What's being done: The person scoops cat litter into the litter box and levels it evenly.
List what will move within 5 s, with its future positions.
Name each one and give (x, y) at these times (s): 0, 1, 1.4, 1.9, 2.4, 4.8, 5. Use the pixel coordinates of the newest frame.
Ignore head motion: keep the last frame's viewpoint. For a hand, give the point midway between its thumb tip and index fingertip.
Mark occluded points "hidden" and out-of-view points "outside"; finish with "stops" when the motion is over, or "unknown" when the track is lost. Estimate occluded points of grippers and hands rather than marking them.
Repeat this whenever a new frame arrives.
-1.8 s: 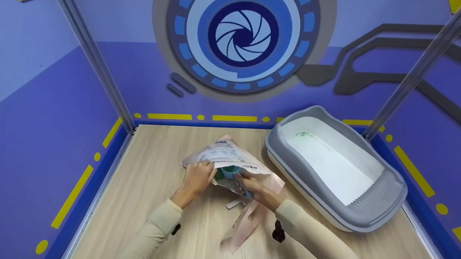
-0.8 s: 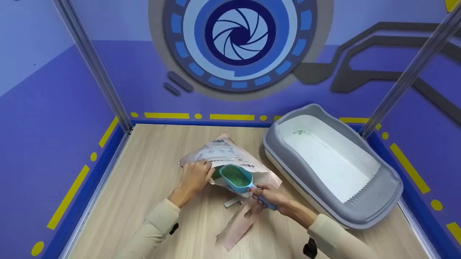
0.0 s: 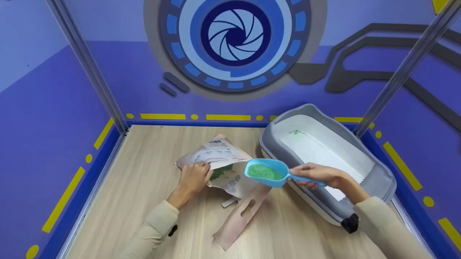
blue plastic scoop: (274, 174) (320, 140) (320, 151) (319, 153) (318, 154) (342, 152) (337, 146)
left hand: (212, 174) (212, 176) (215, 182) (215, 187) stops
right hand: (293, 180) (326, 145) (325, 154) (324, 156) (322, 157) (350, 161) (347, 155)

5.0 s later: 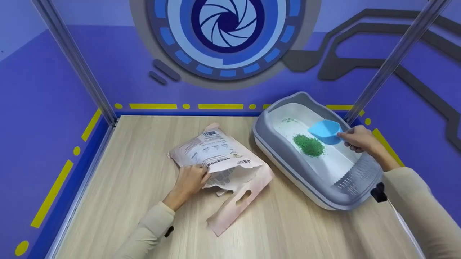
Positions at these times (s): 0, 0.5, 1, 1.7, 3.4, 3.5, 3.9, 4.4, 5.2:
blue plastic scoop: (330, 133) (299, 156) (264, 181) (236, 172) hidden hidden (225, 169) (233, 177) (271, 175)
right hand: (339, 142) (318, 163) (283, 186) (246, 175) unknown

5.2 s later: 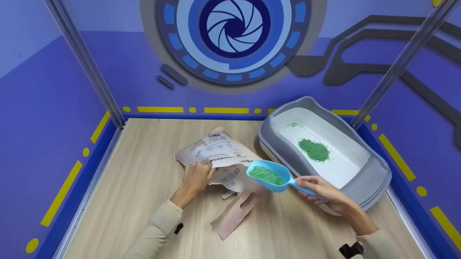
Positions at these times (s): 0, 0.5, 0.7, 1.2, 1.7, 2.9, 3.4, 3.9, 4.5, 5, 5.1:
blue plastic scoop: (277, 178) (322, 138) (325, 129) (316, 129) (314, 139) hidden hidden hidden (295, 138) (271, 172) (266, 179)
right hand: (297, 187) (338, 150) (337, 137) (324, 132) (319, 141) unknown

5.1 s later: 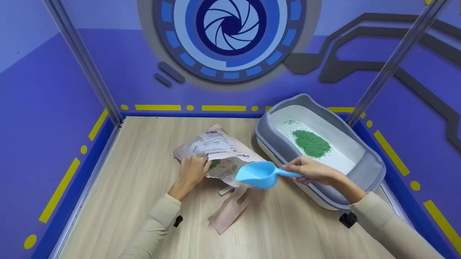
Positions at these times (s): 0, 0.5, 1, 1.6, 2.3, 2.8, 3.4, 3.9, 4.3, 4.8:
blue plastic scoop: (263, 174) (235, 173) (224, 170) (222, 170) hidden hidden (231, 171) (246, 177) (263, 172) (315, 131)
right hand: (285, 175) (250, 175) (236, 171) (233, 170) unknown

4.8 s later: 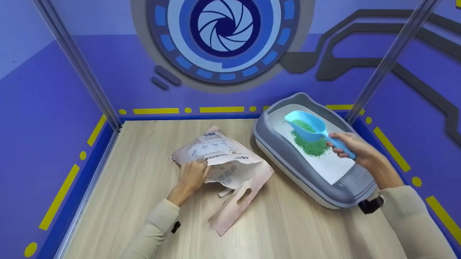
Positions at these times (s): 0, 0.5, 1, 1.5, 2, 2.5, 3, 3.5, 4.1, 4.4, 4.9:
blue plastic scoop: (313, 129) (315, 126) (311, 138) (310, 142) (314, 149) (326, 151) (342, 156) (330, 136) (291, 152) (281, 167) (251, 176)
right hand: (327, 140) (326, 132) (320, 141) (318, 145) (323, 150) (335, 153) (349, 157) (339, 143) (313, 154) (302, 170) (268, 182)

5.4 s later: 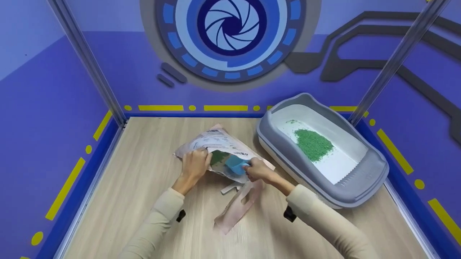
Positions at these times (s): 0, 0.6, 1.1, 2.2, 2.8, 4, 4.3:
blue plastic scoop: (237, 165) (225, 164) (220, 163) hidden (229, 167) (273, 162) (294, 136)
right hand: (247, 172) (235, 173) (229, 165) (229, 160) (236, 173) (292, 172) (314, 149)

